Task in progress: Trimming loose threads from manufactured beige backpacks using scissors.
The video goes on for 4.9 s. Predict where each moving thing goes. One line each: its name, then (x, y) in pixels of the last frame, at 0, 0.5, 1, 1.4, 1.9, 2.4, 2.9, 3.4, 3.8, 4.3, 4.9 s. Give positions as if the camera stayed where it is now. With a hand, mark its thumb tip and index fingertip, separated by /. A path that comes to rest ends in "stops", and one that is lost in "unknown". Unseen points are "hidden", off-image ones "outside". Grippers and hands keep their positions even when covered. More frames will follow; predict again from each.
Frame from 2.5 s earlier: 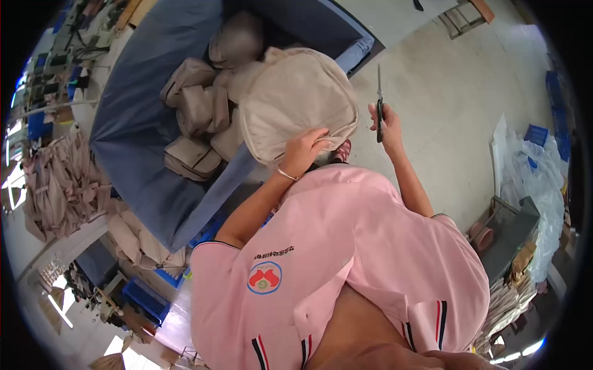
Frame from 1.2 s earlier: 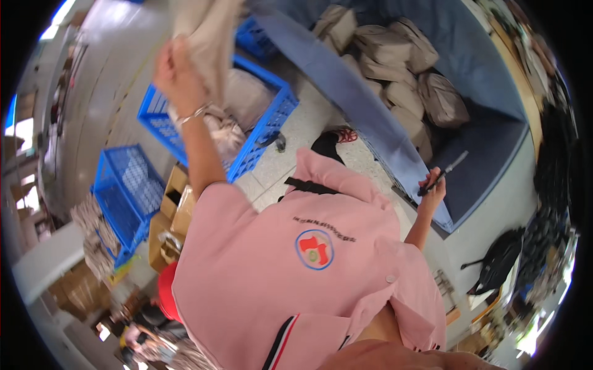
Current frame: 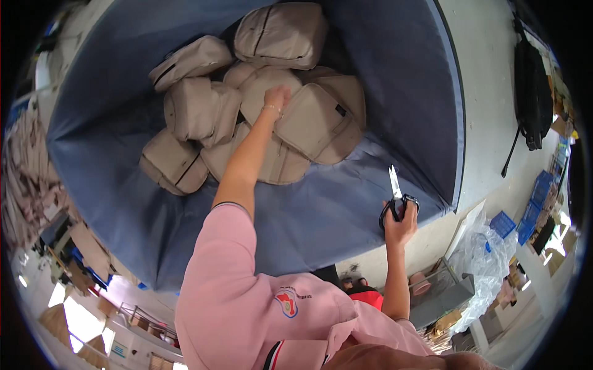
black-handled scissors: (397, 197) (400, 204) (427, 208) (425, 254) (410, 261) (416, 250) (409, 248) (422, 231) (420, 228) (397, 262) (379, 261)
beige backpack: (281, 35) (288, 32) (340, 182) (367, 245) (356, 228) (357, 229) (355, 228) (354, 225) (355, 231) (341, 292) (309, 277)
left hand: (287, 83)/(291, 90) (287, 48)/(287, 52) (263, 219)/(273, 202) (309, 288)/(310, 277) (317, 272)/(311, 257) (318, 273)/(312, 256) (318, 272)/(312, 255) (316, 272)/(309, 259) (319, 275)/(313, 260) (276, 329)/(269, 323) (336, 253)/(339, 242)
right hand: (387, 204)/(405, 201) (388, 210)/(407, 205) (422, 205)/(415, 198) (412, 259)/(416, 252) (404, 269)/(414, 255) (405, 261)/(419, 251) (399, 256)/(410, 251) (412, 242)/(424, 231) (409, 237)/(418, 232) (391, 262)/(390, 259) (368, 272)/(377, 260)

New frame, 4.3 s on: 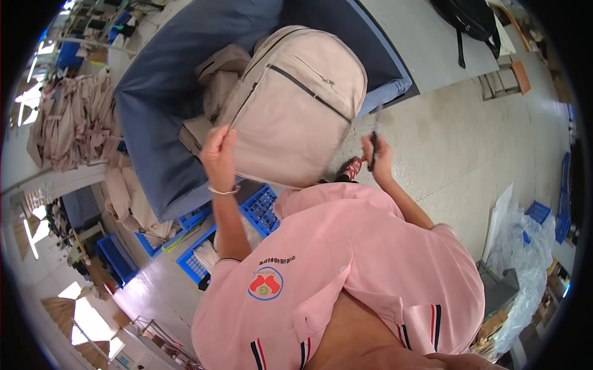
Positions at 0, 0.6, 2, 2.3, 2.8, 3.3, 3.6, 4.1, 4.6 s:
black-handled scissors: (374, 141) (344, 124) (332, 122) (331, 119) (329, 118) (327, 114) (337, 116) (350, 134) (358, 130)
beige backpack: (292, 109) (278, 131) (277, 128) (275, 126) (275, 127) (274, 126) (280, 129) (277, 126) (252, 161)
left hand: (233, 132)/(230, 128) (282, 76)/(284, 73) (284, 76)/(287, 74) (285, 76)/(287, 74) (287, 77)/(290, 75) (290, 78)/(292, 75) (291, 72)/(294, 70) (244, 92)/(249, 95) (189, 164)/(195, 160)
right hand: (365, 137)/(366, 141) (335, 132)/(347, 133) (325, 133)/(344, 128) (327, 131)/(343, 125) (319, 129)/(340, 125) (319, 124)/(340, 120) (327, 123)/(346, 127) (340, 135)/(346, 147) (349, 133)/(353, 144)

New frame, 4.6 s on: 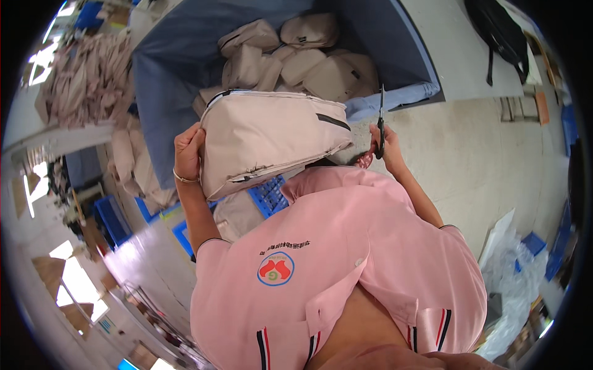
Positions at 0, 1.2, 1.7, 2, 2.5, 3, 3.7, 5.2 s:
black-handled scissors: (381, 125) (404, 135) (396, 125) (397, 128) (398, 127) (396, 120) (393, 126) (331, 88)
beige backpack: (271, 137) (344, 112) (341, 111) (342, 111) (342, 115) (340, 116) (332, 111) (267, 118)
left hand: (205, 131)/(212, 127) (371, 169)/(370, 164) (371, 170)/(367, 168) (371, 171)/(367, 169) (370, 171)/(367, 170) (367, 172)/(364, 171) (292, 159)/(293, 154) (224, 113)/(225, 109)
right hand: (372, 126)/(373, 137) (395, 140)/(412, 142) (390, 132)/(408, 135) (389, 134)/(406, 139) (387, 131)/(405, 135) (388, 125)/(404, 129) (386, 128)/(392, 132) (342, 112)/(356, 80)

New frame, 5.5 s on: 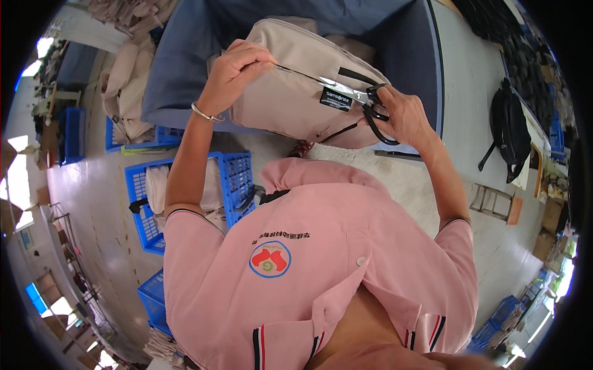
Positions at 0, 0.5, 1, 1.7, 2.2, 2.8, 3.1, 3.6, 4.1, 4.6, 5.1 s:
black-handled scissors: (364, 99) (408, 83) (352, 82) (391, 119) (396, 130) (391, 124) (402, 123) (419, 183) (404, 185) (398, 173) (401, 172)
beige backpack: (310, 88) (254, 117) (151, 201) (153, 189) stops
beige backpack: hidden hidden (338, 97) (338, 97) (342, 105) (352, 80) (361, 49) (396, 114) (384, 138) stops
left hand: (266, 66)/(269, 63) (225, 98)/(226, 93) (158, 256)/(155, 252) (235, 79)/(237, 81) (317, 118)/(313, 120) (327, 85)/(328, 85) (317, 47)/(320, 50) (331, 73)/(334, 73) (345, 103)/(346, 103) stops
right hand: (364, 120)/(385, 103) (397, 85)/(399, 89) (346, 93)/(358, 92) (386, 123)/(395, 126) (387, 132)/(397, 130) (382, 124)/(394, 127) (394, 121)/(401, 126) (415, 174)/(414, 181) (395, 184)/(401, 194) (391, 175)/(398, 184) (395, 173)/(399, 180)

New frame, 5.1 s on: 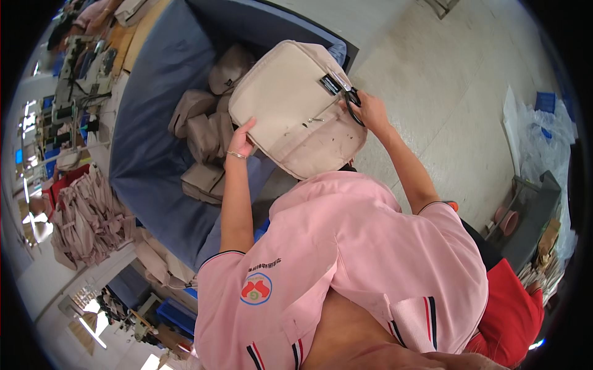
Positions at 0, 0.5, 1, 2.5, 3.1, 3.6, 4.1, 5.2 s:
black-handled scissors: (349, 94) (363, 96) (361, 95) (288, 95) (313, 113) (304, 117) (309, 118) (287, 170)
beige backpack: (297, 109) (297, 111) (295, 106) (264, 150) (265, 151) (264, 150) (263, 150) (245, 159)
left hand: (253, 119)/(257, 116) (263, 144)/(268, 143) (268, 144)/(271, 143) (264, 105)/(263, 106) (248, 105)/(245, 104) (246, 105)/(245, 102) (247, 106)/(246, 104) (201, 188)/(212, 171)
right hand: (347, 103)/(357, 100) (355, 96)/(360, 103) (353, 94)/(358, 104) (281, 106)/(289, 105) (306, 125)/(324, 112) (305, 131)/(322, 113) (307, 132)/(323, 119) (294, 177)/(292, 165)

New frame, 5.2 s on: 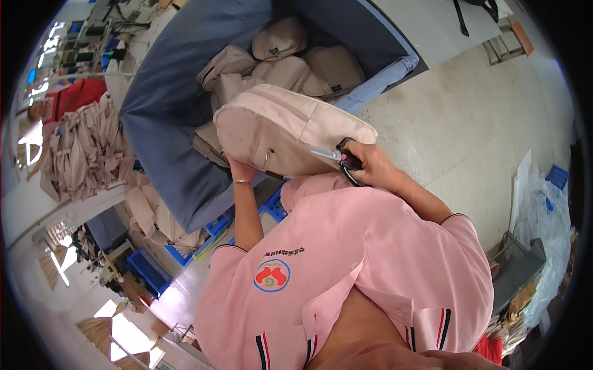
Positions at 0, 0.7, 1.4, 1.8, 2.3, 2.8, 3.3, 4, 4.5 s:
black-handled scissors: (341, 158) (421, 114) (405, 81) (349, 91) (367, 78) (356, 80) (381, 97) (364, 81) (422, 72)
beige backpack: (289, 131) (319, 111) (257, 208) (244, 282) (251, 247) hidden hidden hidden hidden
beige backpack: (228, 89) (228, 89) (228, 89) (228, 89) (228, 89) (228, 89) (232, 99) (241, 77) (343, 86)
left hand: (227, 146)/(243, 133) (288, 151)/(284, 139) (253, 227)/(257, 221) (253, 311)/(251, 304) (216, 215)/(214, 211) (242, 117)/(243, 119) (239, 111)/(233, 114) (227, 96)/(224, 99) (331, 138)/(326, 134)
right hand: (346, 168)/(347, 155) (412, 110)/(414, 107) (393, 82)/(392, 80) (341, 103)/(343, 99) (360, 90)/(364, 89) (358, 90)/(363, 80) (376, 105)/(382, 93) (359, 89)/(367, 84) (409, 65)/(413, 69)

